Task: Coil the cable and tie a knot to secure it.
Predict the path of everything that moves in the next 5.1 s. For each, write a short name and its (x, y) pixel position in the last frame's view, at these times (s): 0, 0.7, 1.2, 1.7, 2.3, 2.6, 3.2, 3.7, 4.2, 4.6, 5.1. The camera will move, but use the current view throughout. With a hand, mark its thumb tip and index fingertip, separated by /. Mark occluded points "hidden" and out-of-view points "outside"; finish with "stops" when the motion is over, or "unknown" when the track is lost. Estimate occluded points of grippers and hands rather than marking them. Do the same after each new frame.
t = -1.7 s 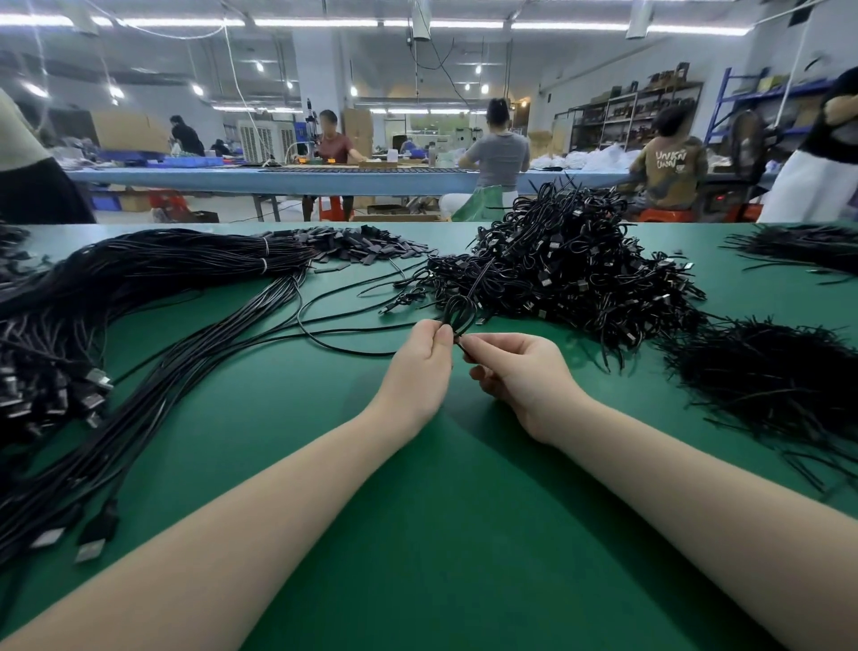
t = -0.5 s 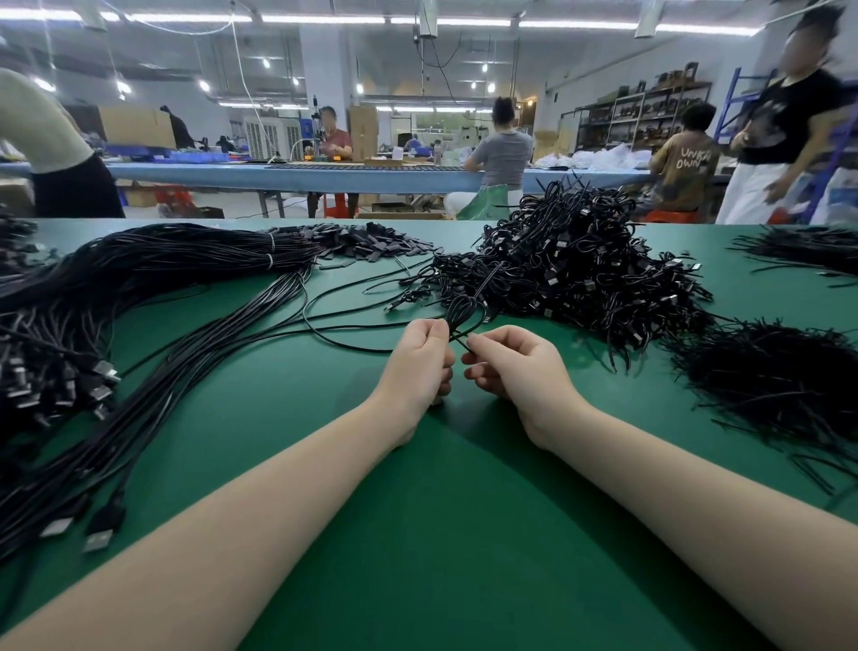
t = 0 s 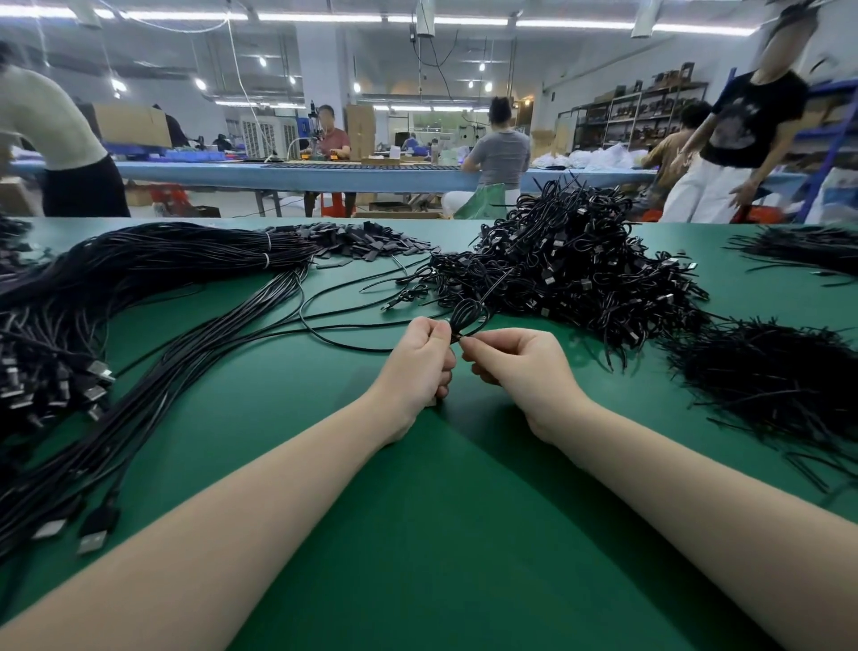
black USB cable: (464, 322) (466, 351) (501, 341) (458, 350) (467, 346) (459, 348) (470, 345) (463, 345) (467, 341) (440, 352) (463, 280)
left hand: (445, 320)/(452, 337) (464, 320)/(472, 355) (473, 341)/(492, 346) (461, 317)/(442, 315) (453, 365)/(476, 318) (466, 319)/(464, 323) (473, 348)/(476, 312) (454, 324)/(459, 311) (467, 321)/(474, 337) (455, 318)/(468, 351) (372, 326)/(386, 311)
right hand: (459, 342)/(460, 348) (489, 336)/(490, 345) (495, 346)/(493, 350) (476, 336)/(467, 339) (485, 335)/(481, 337) (486, 323)/(478, 331) (492, 326)/(480, 325) (492, 320)/(476, 325) (491, 317)/(484, 322) (479, 321)/(467, 326) (464, 293)/(466, 273)

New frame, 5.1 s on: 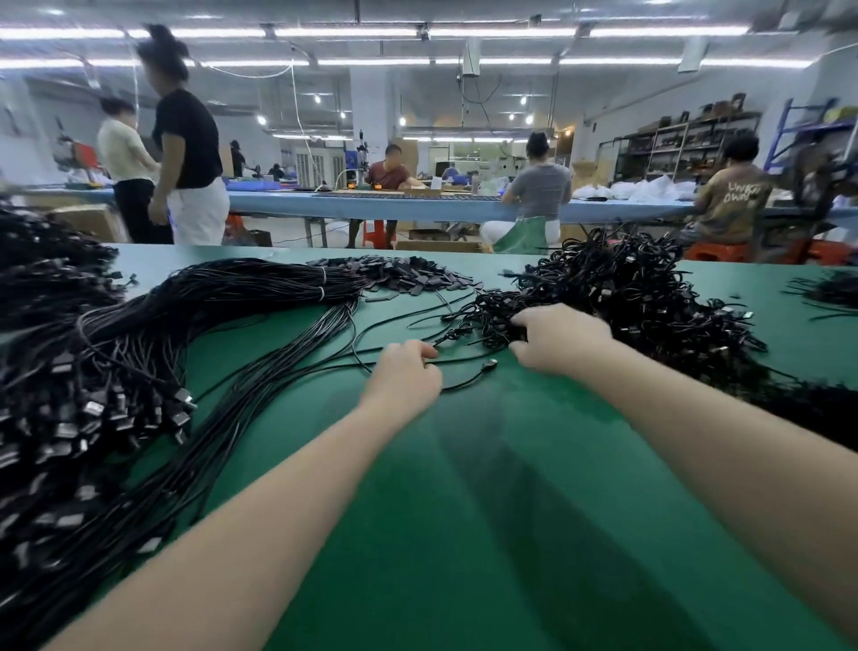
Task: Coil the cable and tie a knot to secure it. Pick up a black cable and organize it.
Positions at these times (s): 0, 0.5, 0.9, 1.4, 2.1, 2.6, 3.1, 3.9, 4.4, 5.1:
black USB cable: hidden (225, 435) (218, 333) (552, 253) (476, 315) (450, 358) (462, 303) (447, 291) (485, 299) (497, 373)
left hand: (424, 368)/(437, 353) (217, 435)/(184, 436) (195, 335)/(165, 341) (551, 230)/(536, 248) (436, 268)/(441, 267) (468, 260)/(464, 287) (453, 252)/(474, 286) (439, 196)/(452, 211) (481, 246)/(516, 263) (501, 332)/(511, 351)
right hand: (513, 340)/(514, 319) (509, 405)/(505, 402) (512, 406)/(506, 405) (534, 322)/(562, 261) (496, 355)/(496, 391) (462, 402)/(463, 437) (482, 342)/(463, 367) (488, 366)/(486, 405) (494, 327)/(478, 356) (518, 360)/(503, 377)

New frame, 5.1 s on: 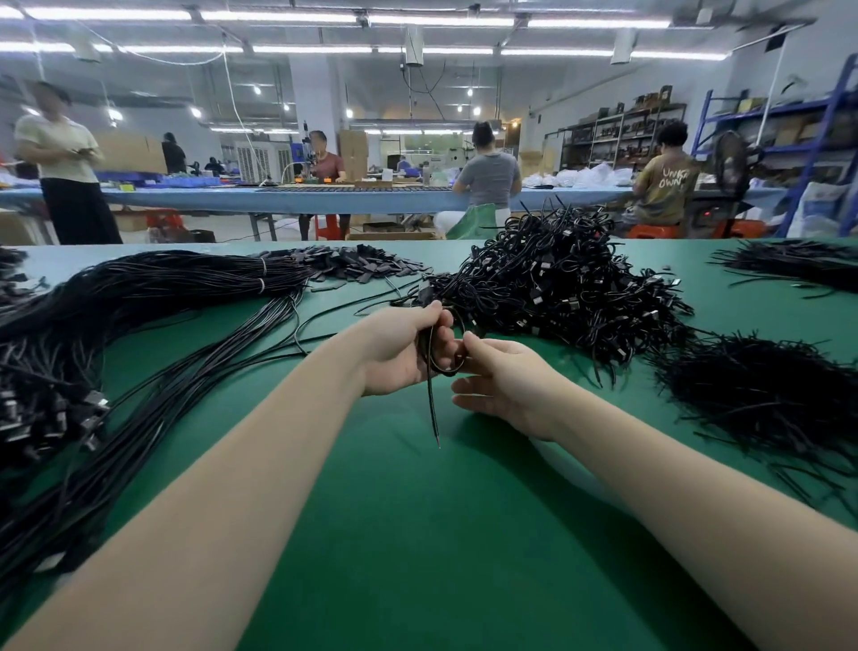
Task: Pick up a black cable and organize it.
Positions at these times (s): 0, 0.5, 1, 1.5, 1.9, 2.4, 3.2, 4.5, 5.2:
black USB cable: (438, 346) (445, 351) (455, 346) (461, 304) (510, 372) (504, 398) (458, 356) (465, 369) (504, 388)
left hand: (441, 305)/(450, 323) (456, 302)/(471, 321) (462, 314)/(485, 331) (465, 303)/(463, 301) (487, 358)/(496, 346) (492, 417)/(470, 408) (449, 359)/(444, 390) (469, 373)/(445, 390) (492, 390)/(468, 387)
right hand: (459, 332)/(445, 350) (445, 327)/(431, 359) (462, 353)/(464, 363) (465, 351)/(467, 354) (494, 356)/(488, 372) (508, 396)/(516, 404) (705, 360)/(725, 360) (473, 370)/(461, 373) (481, 361)/(472, 364)

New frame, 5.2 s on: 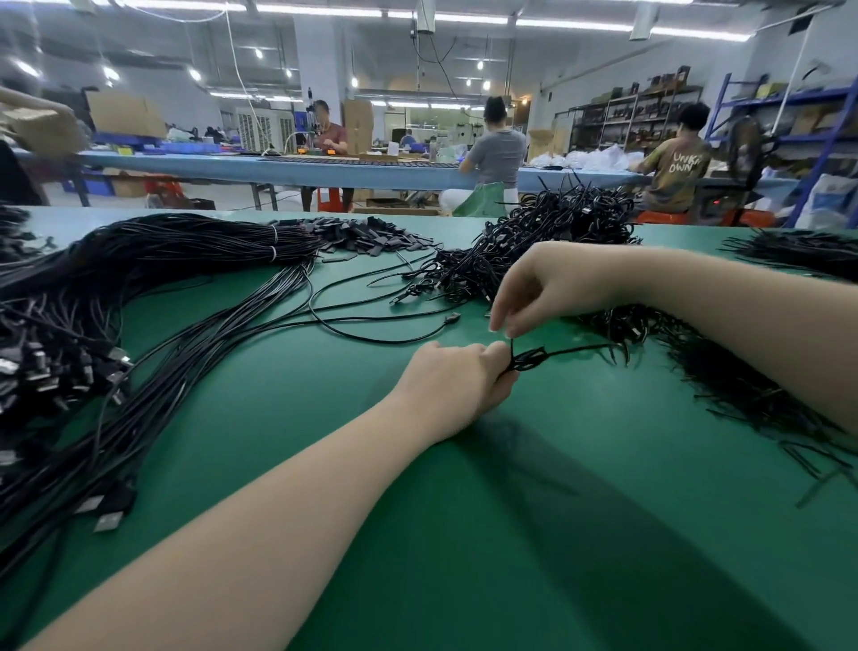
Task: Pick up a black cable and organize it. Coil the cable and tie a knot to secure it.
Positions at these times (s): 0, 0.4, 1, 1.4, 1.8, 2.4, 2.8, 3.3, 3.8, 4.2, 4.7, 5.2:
black USB cable: (523, 360) (472, 301) (468, 314) (468, 319) (473, 345) (473, 332) (484, 318) (469, 333) (460, 318) (485, 339) (486, 333) (467, 323)
black twist tie: (511, 349) (478, 314) (469, 317) (476, 324) (479, 322) (477, 315) (490, 313) (476, 315) (473, 313) (480, 311) (484, 309) (474, 314)
left hand: (512, 361)/(487, 358) (469, 304)/(467, 336) (462, 312)/(468, 319) (469, 313)/(474, 319) (471, 307)/(475, 341) (453, 316)/(484, 303) (483, 328)/(483, 313) (467, 313)/(468, 314) (455, 321)/(460, 297) (484, 338)/(483, 308) (476, 344)/(485, 305) (464, 301)/(455, 292)
right hand: (504, 332)/(495, 334) (475, 319)/(493, 305) (467, 318)/(464, 332) (474, 329)/(479, 335) (485, 325)/(480, 331) (491, 317)/(485, 325) (501, 315)/(493, 315) (482, 309)/(477, 314) (496, 319)/(490, 317) (494, 311)/(486, 312) (496, 311)/(486, 311) (502, 316)/(492, 313)

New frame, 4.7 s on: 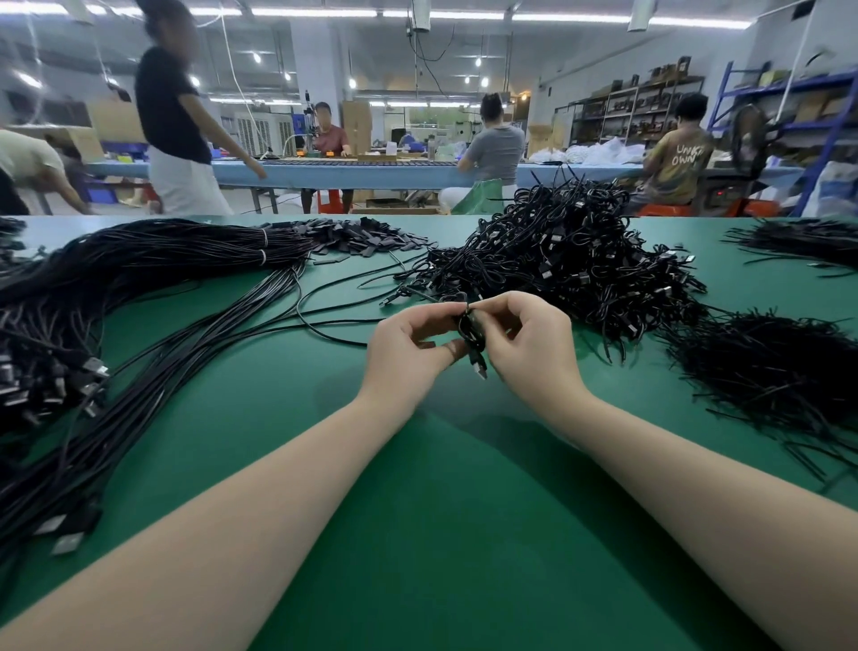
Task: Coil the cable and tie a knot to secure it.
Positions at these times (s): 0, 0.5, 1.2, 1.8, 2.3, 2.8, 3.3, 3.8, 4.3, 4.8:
black USB cable: (472, 334) (452, 324) (450, 336) (466, 341) (452, 335) (441, 253) hidden hidden hidden hidden
black USB cable: hidden hidden hidden hidden hidden hidden hidden (154, 396) (151, 245) (442, 312)
black twist tie: (469, 309) (459, 315) (459, 314) (466, 314) (452, 316) (449, 239) hidden hidden hidden hidden
left hand: (462, 346)/(468, 305) (448, 302)/(439, 292) (452, 309)/(440, 300) (466, 340)/(467, 304) (445, 301)/(459, 325) (428, 314)/(436, 306) (331, 298)/(342, 296) (161, 395)/(123, 400) (216, 164)/(226, 183) (494, 284)/(500, 285)
right hand: (482, 311)/(471, 311) (487, 316)/(477, 313) (483, 314)/(478, 320) (481, 314)/(473, 316) (476, 320)/(474, 322) (475, 241)/(463, 232) (477, 362)/(477, 358) (479, 360)/(478, 359) (479, 362)/(478, 343) (510, 300)/(515, 284)

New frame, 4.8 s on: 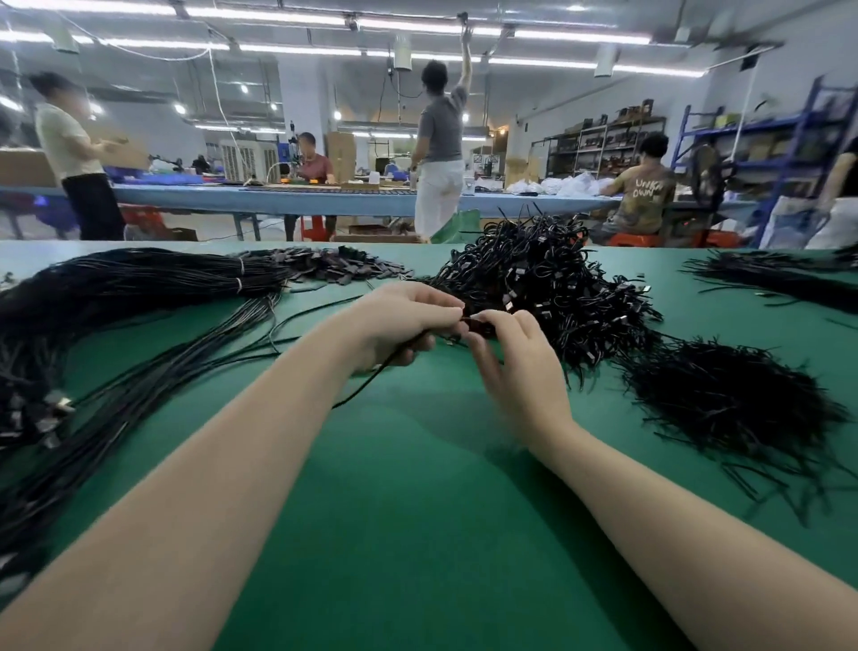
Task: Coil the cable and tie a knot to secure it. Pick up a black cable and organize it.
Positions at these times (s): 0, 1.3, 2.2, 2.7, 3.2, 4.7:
black USB cable: (409, 342) (434, 317) (358, 267) (392, 273) (411, 327) (439, 345)
left hand: (457, 316)/(463, 317) (434, 267)/(463, 302) (366, 191)/(386, 194) (389, 224)/(422, 241) (435, 293)/(450, 334) (449, 311)/(462, 331)
right hand: (472, 331)/(477, 316) (438, 341)/(439, 362) (411, 372)/(402, 395) (428, 343)/(404, 352) (448, 292)/(441, 323) (421, 356)/(434, 384)

